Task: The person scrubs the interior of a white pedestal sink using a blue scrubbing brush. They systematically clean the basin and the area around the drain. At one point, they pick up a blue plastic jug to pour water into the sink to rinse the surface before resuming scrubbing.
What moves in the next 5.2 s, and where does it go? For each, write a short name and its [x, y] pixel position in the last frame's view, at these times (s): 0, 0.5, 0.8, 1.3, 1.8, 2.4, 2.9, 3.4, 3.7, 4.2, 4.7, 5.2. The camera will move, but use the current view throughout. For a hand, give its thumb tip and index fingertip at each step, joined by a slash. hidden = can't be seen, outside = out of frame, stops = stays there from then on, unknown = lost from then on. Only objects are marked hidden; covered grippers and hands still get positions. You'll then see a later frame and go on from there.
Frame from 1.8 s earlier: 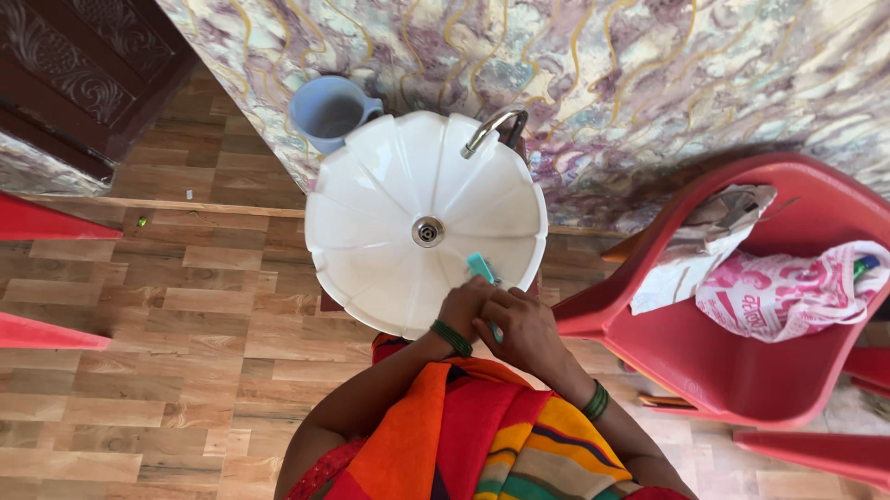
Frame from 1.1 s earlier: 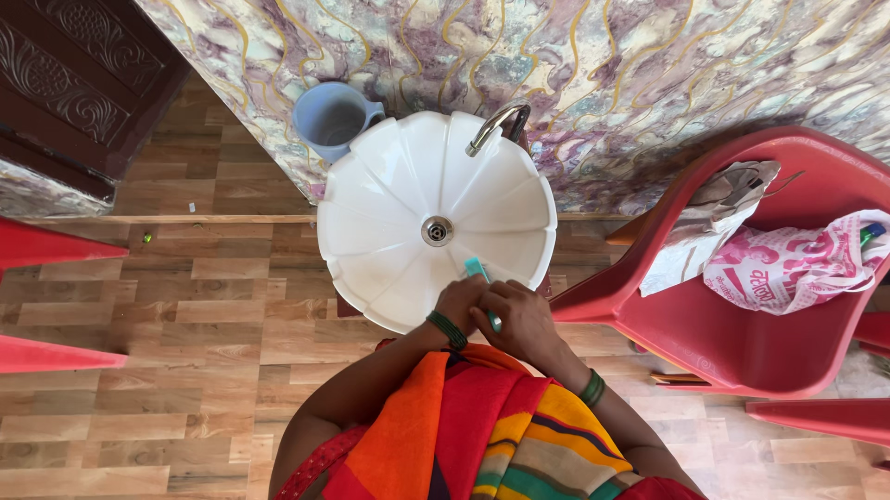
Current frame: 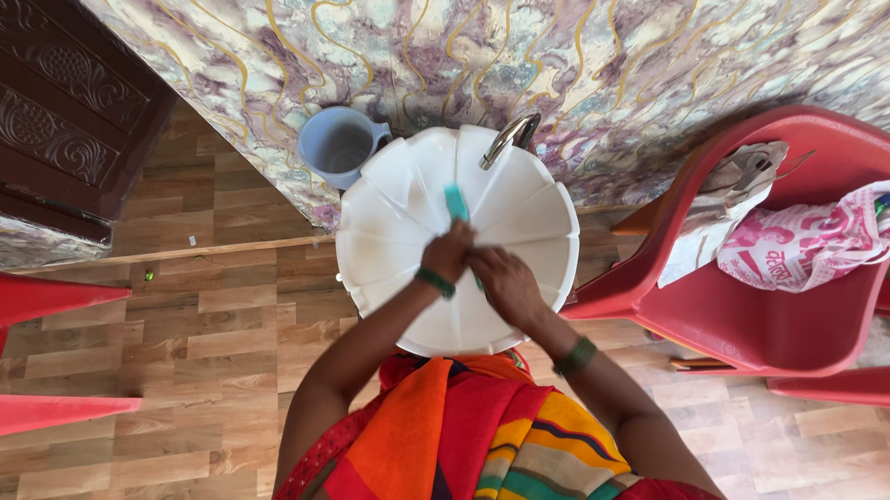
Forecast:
turquoise scrubbing brush: [458, 208] [462, 216] [469, 176] [472, 177] [491, 249] [449, 276] [395, 166] [429, 179] [445, 203] [475, 182] [516, 201] [478, 295]
left hand: [470, 249]/[474, 234] [472, 255]/[476, 247] [482, 217]/[488, 206] [485, 222]/[488, 211] [502, 289]/[504, 283] [476, 307]/[469, 307] [424, 203]/[421, 202] [447, 219]/[451, 211] [460, 241]/[467, 234] [482, 225]/[490, 217] [520, 244]/[527, 239] [492, 329]/[500, 319]
right hand: [481, 277]/[470, 264] [484, 276]/[471, 266] [489, 238]/[476, 229] [487, 240]/[475, 232] [503, 307]/[495, 301] [485, 326]/[469, 319] [448, 233]/[429, 221] [465, 247]/[446, 229] [469, 269]/[456, 256] [487, 254]/[473, 235] [514, 266]/[505, 255] [497, 346]/[479, 336]

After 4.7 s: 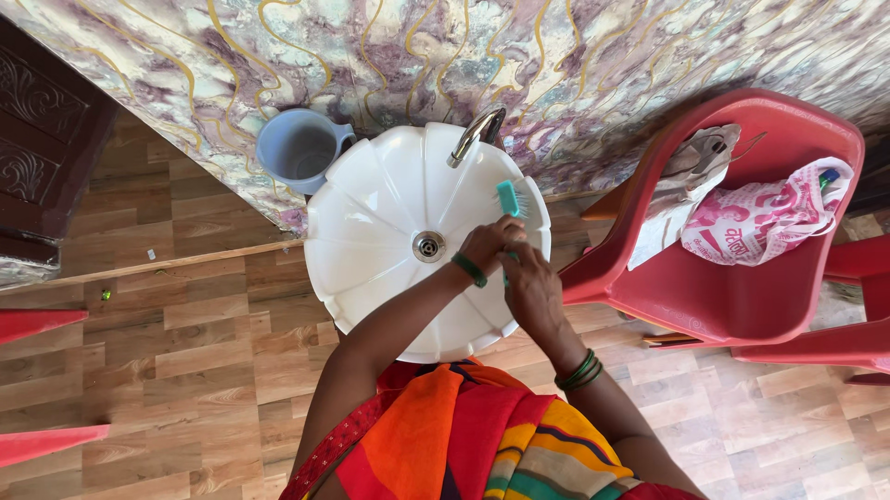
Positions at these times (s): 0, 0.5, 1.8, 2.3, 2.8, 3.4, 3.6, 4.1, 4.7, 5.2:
turquoise scrubbing brush: [509, 203] [477, 300] [481, 279] [454, 297] [449, 287] [437, 296] [449, 313] [451, 315] [427, 294] [417, 292]
left hand: [513, 244]/[520, 239] [491, 332]/[498, 321] [514, 321]/[509, 301] [492, 319]/[477, 306] [477, 310]/[465, 300] [471, 322]/[459, 310] [480, 343]/[467, 330] [478, 342]/[468, 330] [467, 317]/[451, 307] [478, 319]/[449, 308]
right hand: [512, 270]/[502, 259] [501, 352]/[482, 343] [525, 318]/[514, 316] [509, 333]/[497, 322] [487, 326]/[483, 319] [494, 334]/[485, 330] [507, 358]/[500, 352] [500, 361]/[496, 355] [487, 328]/[482, 321] [490, 322]/[483, 316]

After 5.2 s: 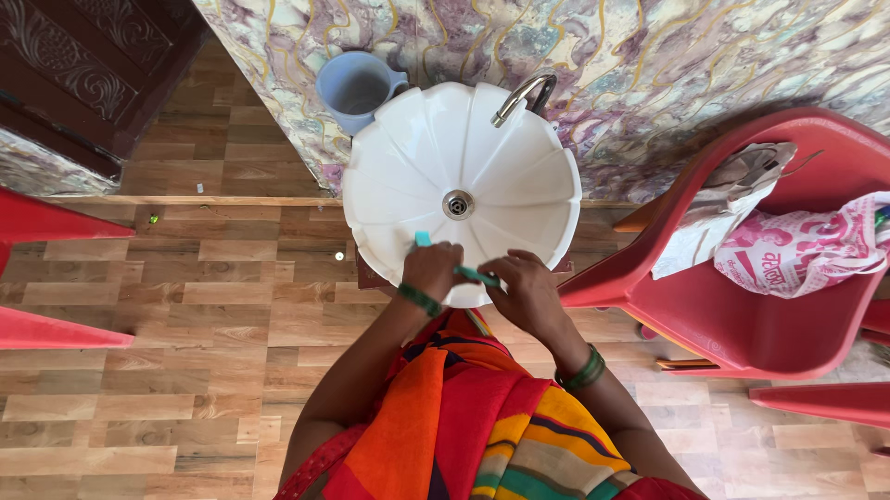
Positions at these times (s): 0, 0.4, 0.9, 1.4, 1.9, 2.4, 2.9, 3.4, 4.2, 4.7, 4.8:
turquoise scrubbing brush: [424, 240] [417, 223] [423, 243] [427, 252] [434, 230] [455, 223] [455, 216] [463, 238] [451, 212] [412, 217] [411, 217]
left hand: [479, 283]/[453, 267] [469, 262]/[445, 248] [465, 286]/[447, 273] [469, 304]/[449, 284] [467, 270]/[456, 255] [468, 263]/[462, 251] [467, 253]/[466, 245] [488, 276]/[479, 266] [465, 251]/[463, 244] [453, 264]/[438, 252] [459, 257]/[442, 247]
right hand: [489, 280]/[484, 271] [475, 261]/[472, 253] [476, 291]/[472, 280] [475, 296]/[475, 293] [472, 278]/[473, 272] [468, 278]/[471, 273] [473, 271]/[473, 267] [489, 288]/[490, 284] [474, 272]/[471, 266] [462, 270]/[456, 263] [464, 257]/[461, 252]

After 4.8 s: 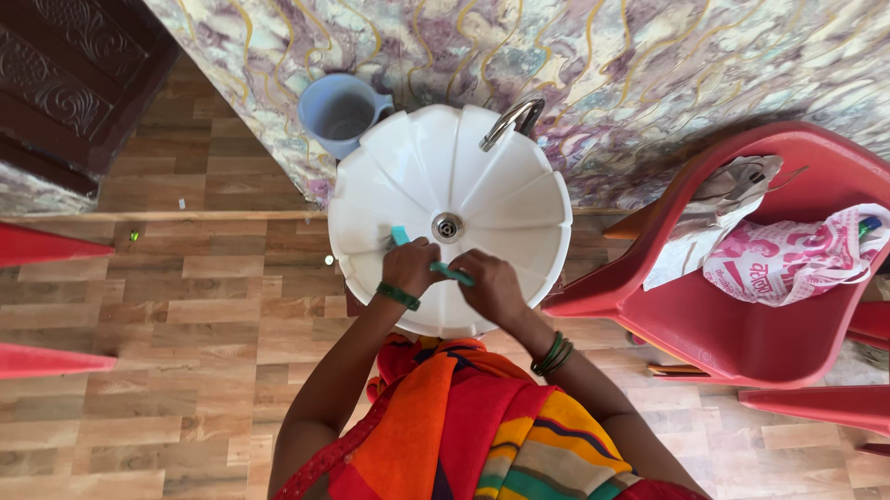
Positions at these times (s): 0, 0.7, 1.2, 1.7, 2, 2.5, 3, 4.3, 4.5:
turquoise scrubbing brush: [400, 237] [419, 243] [430, 232] [452, 250] [449, 241] [448, 232] [447, 225] [465, 235] [465, 277]
left hand: [450, 274]/[433, 264] [454, 281]/[445, 272] [451, 271]/[446, 263] [470, 284]/[465, 277] [472, 273]/[467, 271] [463, 267]/[464, 264] [466, 255]/[466, 252] [480, 268]/[477, 263] [487, 304]/[482, 302]
right hand: [456, 275]/[452, 270] [454, 287]/[446, 280] [458, 285]/[446, 274] [481, 307]/[464, 291] [484, 300]/[465, 284] [473, 290]/[462, 286] [450, 272]/[466, 278] [453, 285]/[459, 287] [465, 313]/[470, 316]

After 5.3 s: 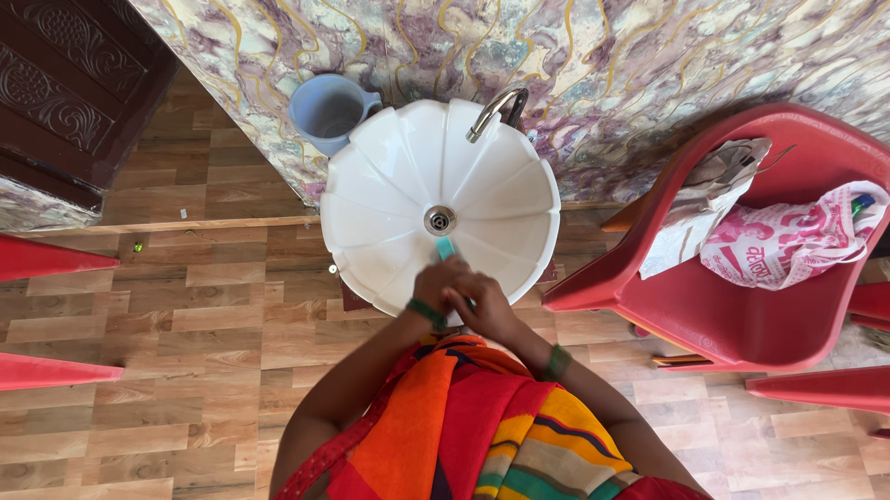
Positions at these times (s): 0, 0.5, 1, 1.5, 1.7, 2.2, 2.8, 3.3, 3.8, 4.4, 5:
turquoise scrubbing brush: [445, 249] [447, 271] [444, 264] [442, 239] [444, 266] [447, 241] [445, 247] [455, 231] [467, 246] [454, 239] [410, 228]
left hand: [470, 280]/[465, 277] [472, 304]/[466, 300] [470, 296]/[465, 292] [467, 271]/[462, 269] [473, 304]/[465, 298] [470, 274]/[467, 270] [474, 277]/[468, 274] [483, 259]/[479, 255] [493, 274]/[486, 269] [476, 270]/[471, 267] [433, 259]/[431, 259]
right hand: [446, 293]/[456, 299] [453, 315]/[456, 318] [449, 302]/[453, 307] [446, 285]/[448, 286] [454, 314]/[455, 314] [447, 285]/[453, 290] [454, 287]/[456, 291] [479, 272]/[479, 275] [484, 298]/[486, 300] [473, 284]/[471, 284] [446, 288]/[433, 270]

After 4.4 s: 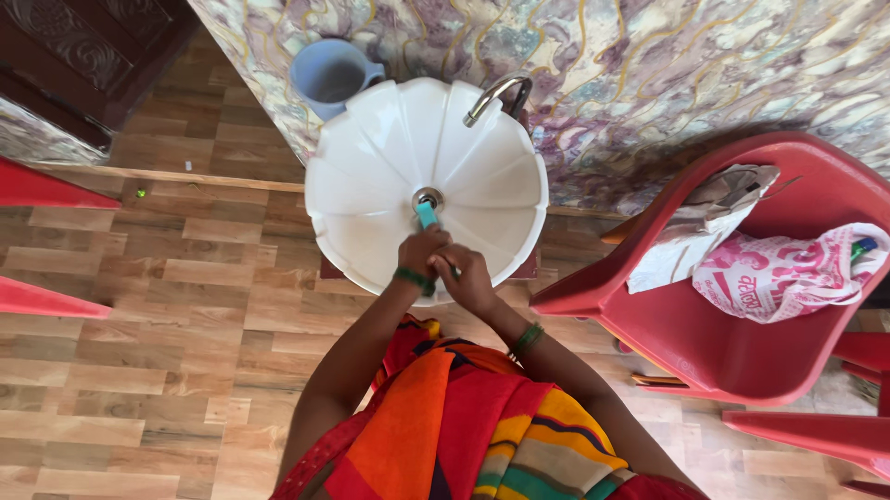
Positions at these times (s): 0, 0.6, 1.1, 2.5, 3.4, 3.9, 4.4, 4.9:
turquoise scrubbing brush: [427, 217] [386, 200] [371, 198] [388, 172] [399, 233] [410, 209] [410, 195] [407, 188]
left hand: [449, 252]/[445, 248] [408, 236]/[406, 236] [398, 241]/[394, 236] [408, 215]/[406, 215] [426, 275]/[421, 268] [432, 249]/[429, 246] [420, 238]/[424, 224] [324, 105]/[316, 92]
right hand: [435, 261]/[434, 261] [410, 262]/[399, 242] [412, 265]/[392, 244] [415, 250]/[399, 222] [432, 284]/[415, 269] [425, 266]/[419, 248] [425, 254]/[415, 234] [424, 242]/[416, 222]

